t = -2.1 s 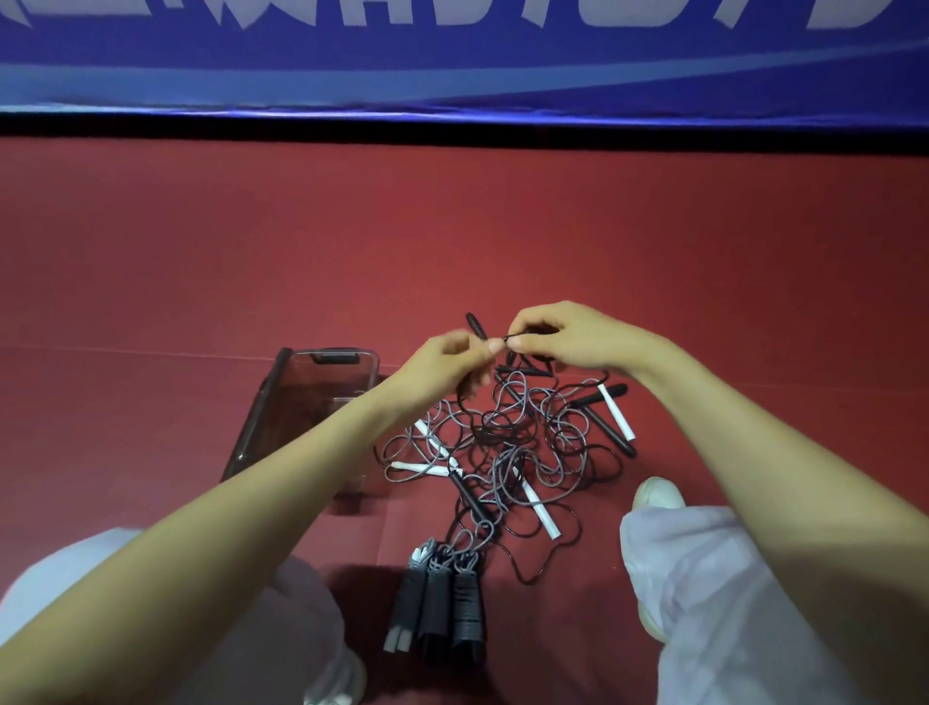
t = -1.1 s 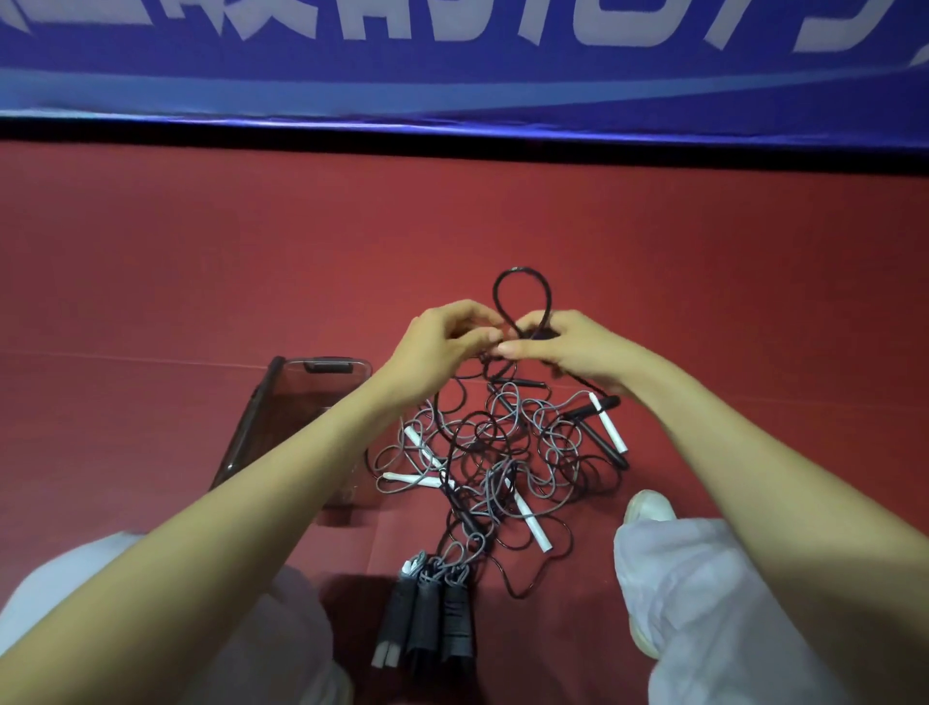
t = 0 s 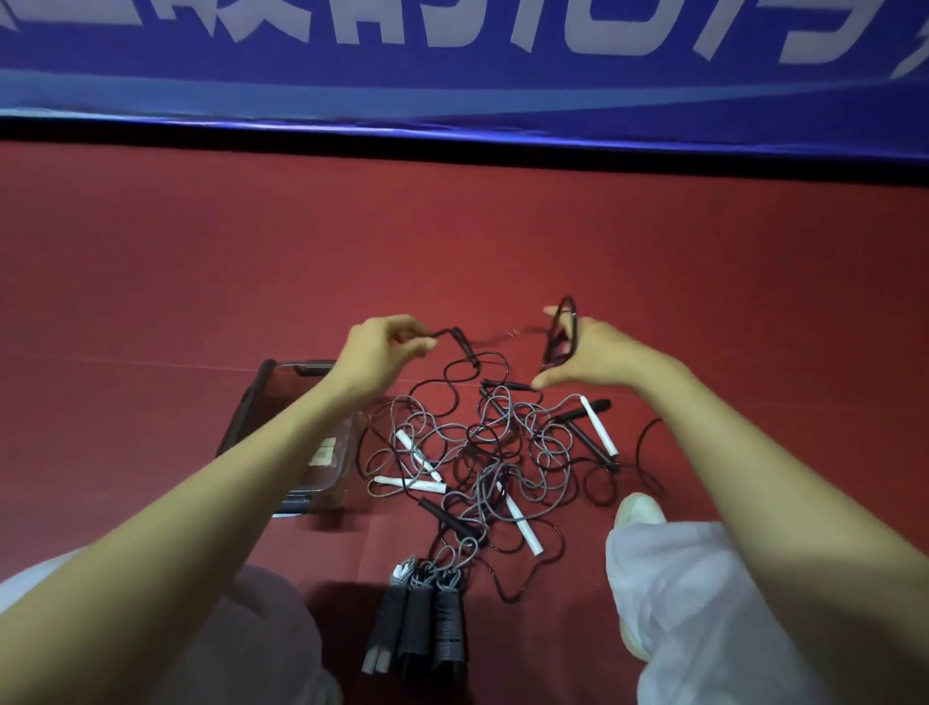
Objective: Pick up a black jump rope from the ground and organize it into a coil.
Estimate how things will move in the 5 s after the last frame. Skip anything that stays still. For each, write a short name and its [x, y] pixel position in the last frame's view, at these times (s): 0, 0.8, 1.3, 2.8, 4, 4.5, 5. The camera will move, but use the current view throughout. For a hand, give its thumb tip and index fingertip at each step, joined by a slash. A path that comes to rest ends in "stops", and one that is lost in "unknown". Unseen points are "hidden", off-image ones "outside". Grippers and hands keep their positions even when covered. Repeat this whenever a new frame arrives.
black jump rope with thick handles: [508, 334] [492, 302] [497, 337] [479, 355] [422, 338] [438, 340] [438, 353]
left hand: [436, 341]/[432, 349] [423, 361]/[416, 362] [451, 320]/[437, 316] [458, 323]/[448, 319] [403, 351]/[356, 315] [470, 323]/[457, 337] [476, 360]/[467, 347]
right hand: [529, 384]/[539, 325] [554, 334]/[574, 323] [514, 287]/[509, 299] [507, 298]/[522, 321] [523, 315]/[534, 332] [472, 326]/[490, 347] [479, 350]/[482, 351]

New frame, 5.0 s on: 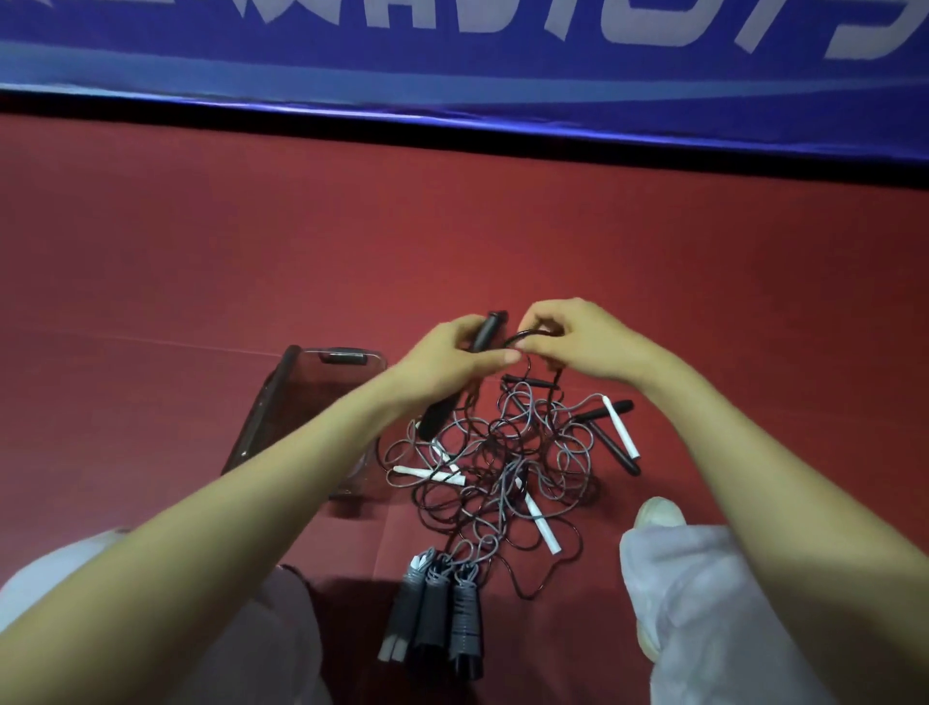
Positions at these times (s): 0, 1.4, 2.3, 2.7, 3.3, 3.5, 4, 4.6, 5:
black jump rope with thick handles: [476, 349] [492, 347] [456, 325] [488, 340] [505, 350] [482, 323] [506, 338] [493, 303] [516, 322]
left hand: [515, 358]/[505, 344] [529, 345]/[515, 347] [462, 286]/[454, 284] [517, 312]/[514, 313] [522, 311]/[510, 325] [458, 252]/[453, 268] [521, 309]/[510, 313] [472, 288]/[480, 282] [497, 286]/[481, 270]
right hand: [517, 348]/[522, 349] [525, 337]/[534, 353] [542, 356]/[543, 334] [529, 332]/[537, 320] [524, 324]/[535, 313] [528, 347]/[532, 334] [521, 320]/[520, 310] [529, 288]/[537, 281] [504, 309]/[511, 296]

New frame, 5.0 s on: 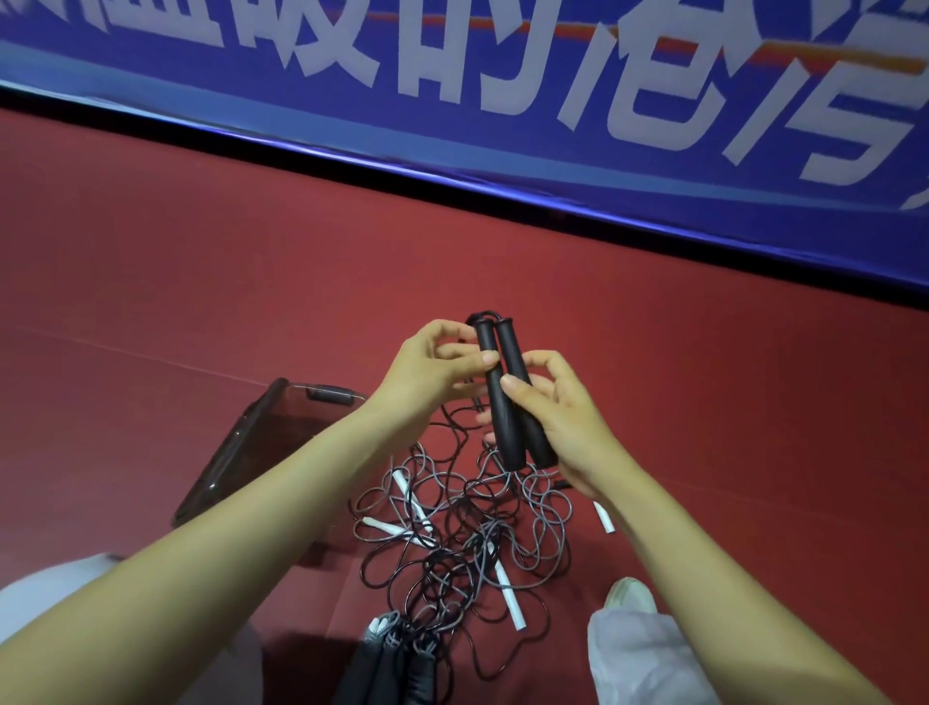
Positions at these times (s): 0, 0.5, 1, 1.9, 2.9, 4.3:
black jump rope with thick handles: [511, 392] [520, 410] [528, 387] [508, 423] [584, 350] [522, 365]
left hand: [497, 357]/[483, 339] [490, 321]/[472, 357] [491, 316]/[473, 342] [476, 320]/[448, 349] [533, 363]/[532, 375] [497, 332]/[478, 315]
right hand: [501, 380]/[509, 367] [514, 410]/[505, 384] [515, 401]/[520, 332] [486, 410]/[471, 360] [572, 322]/[580, 297] [497, 396]/[514, 331]

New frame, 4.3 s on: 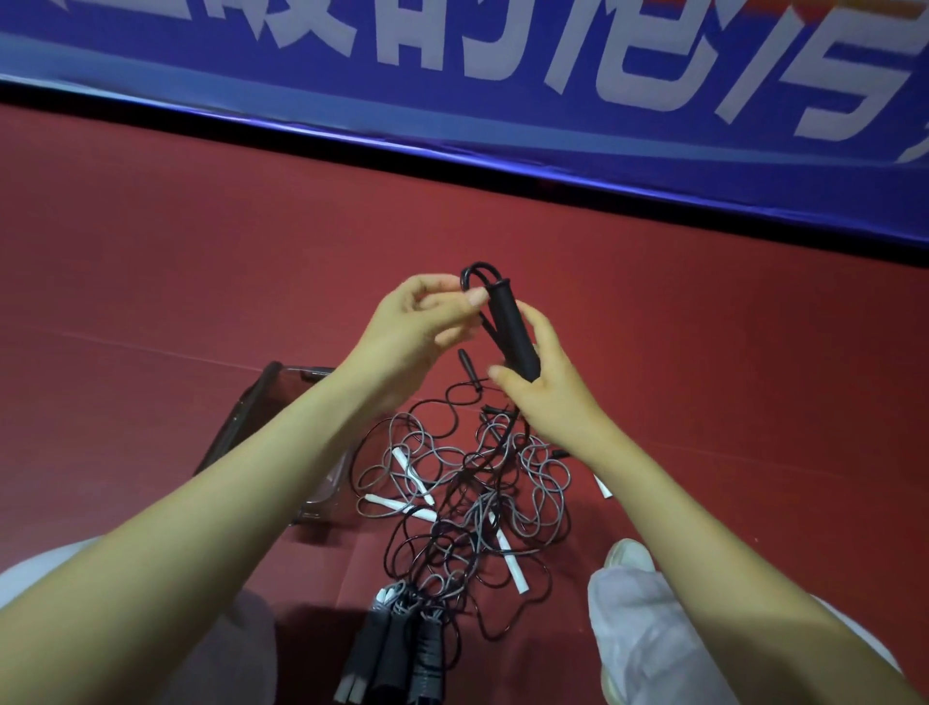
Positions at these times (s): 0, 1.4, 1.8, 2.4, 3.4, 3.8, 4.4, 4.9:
black jump rope with thick handles: [511, 331] [520, 309] [521, 319] [426, 447] [515, 336] [511, 323] [514, 317] [539, 312]
left hand: [484, 298]/[465, 283] [507, 301]/[502, 306] [486, 401]/[466, 422] [454, 419]/[454, 419] [519, 346]/[508, 372] [538, 368]/[541, 394] [509, 358]/[529, 332] [489, 387]/[507, 398]
right hand: [488, 364]/[502, 298] [487, 341]/[506, 324] [499, 351]/[517, 323] [449, 490]/[427, 411] [543, 371]/[560, 299] [534, 371]/[542, 294] [488, 381]/[509, 319] [551, 296]/[530, 310]

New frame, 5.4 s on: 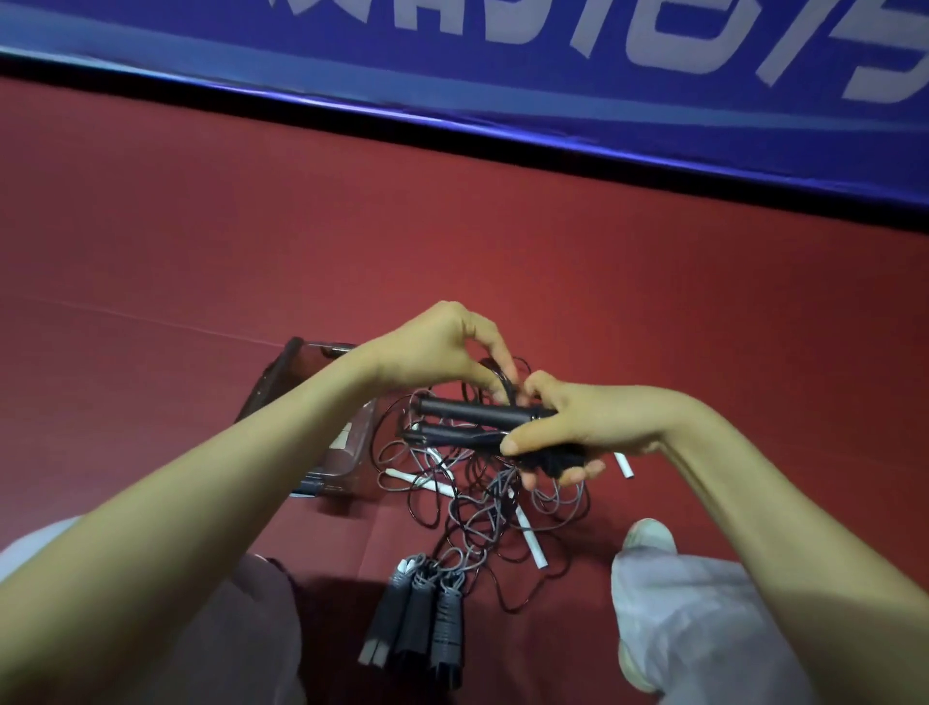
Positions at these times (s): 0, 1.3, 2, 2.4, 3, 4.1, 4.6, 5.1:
black jump rope with thick handles: [493, 429] [558, 294] [559, 285] [597, 279] [517, 441] [560, 314] [559, 297] [562, 280]
left hand: [508, 397]/[518, 379] [553, 349]/[552, 345] [560, 325]/[564, 287] [502, 332]/[513, 356] [514, 386]/[493, 382] [534, 311]/[544, 354] [541, 326]/[548, 306] [527, 325]/[530, 342]
right hand: [502, 457]/[516, 421] [556, 327]/[573, 279] [553, 290]/[561, 297] [621, 257]/[568, 277] [508, 476]/[524, 442] [566, 340]/[570, 283] [547, 322]/[564, 286] [550, 318]/[570, 275]

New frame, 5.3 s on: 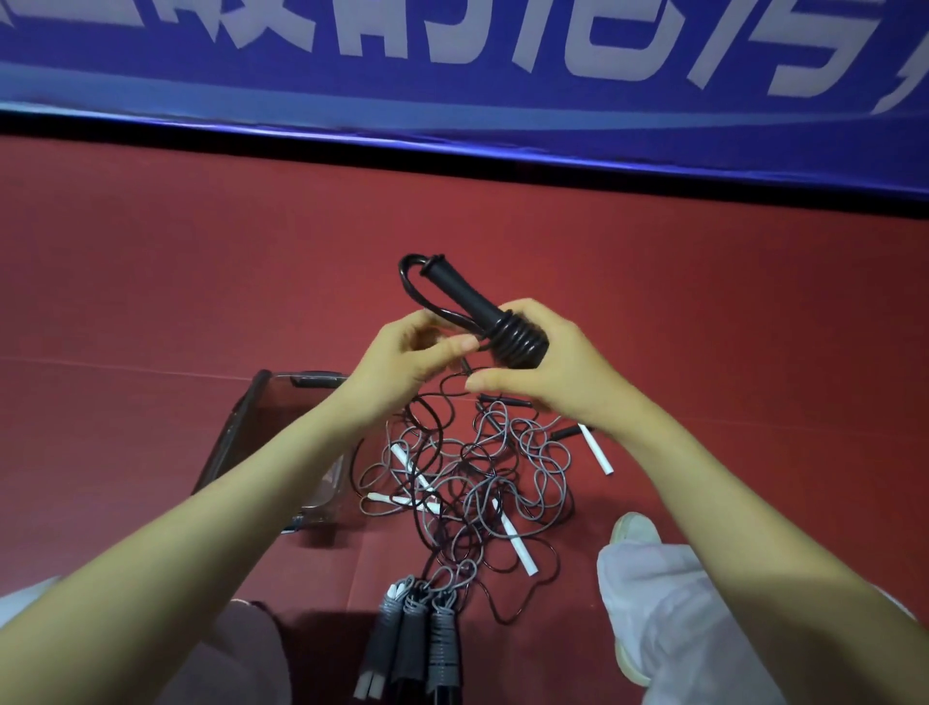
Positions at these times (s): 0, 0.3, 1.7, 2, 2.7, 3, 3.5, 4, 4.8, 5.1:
black jump rope with thick handles: [491, 320] [526, 311] [552, 294] [546, 289] [603, 262] [540, 284] [531, 294] [533, 280] [508, 315] [516, 326]
left hand: [481, 340]/[471, 336] [481, 316]/[466, 394] [462, 400]/[447, 389] [490, 417]/[476, 385] [413, 364]/[407, 372] [411, 418]/[418, 376] [499, 312]/[506, 326] [489, 306]/[514, 342] [488, 343]/[477, 354] [490, 341]/[504, 316]
right hand: [465, 377]/[486, 334] [537, 282]/[491, 322] [545, 311]/[570, 273] [537, 306]/[561, 271] [587, 268]/[614, 259] [533, 300]/[548, 266] [519, 317]/[547, 240] [525, 301]/[545, 249] [517, 295]/[500, 316] [529, 291]/[475, 330]

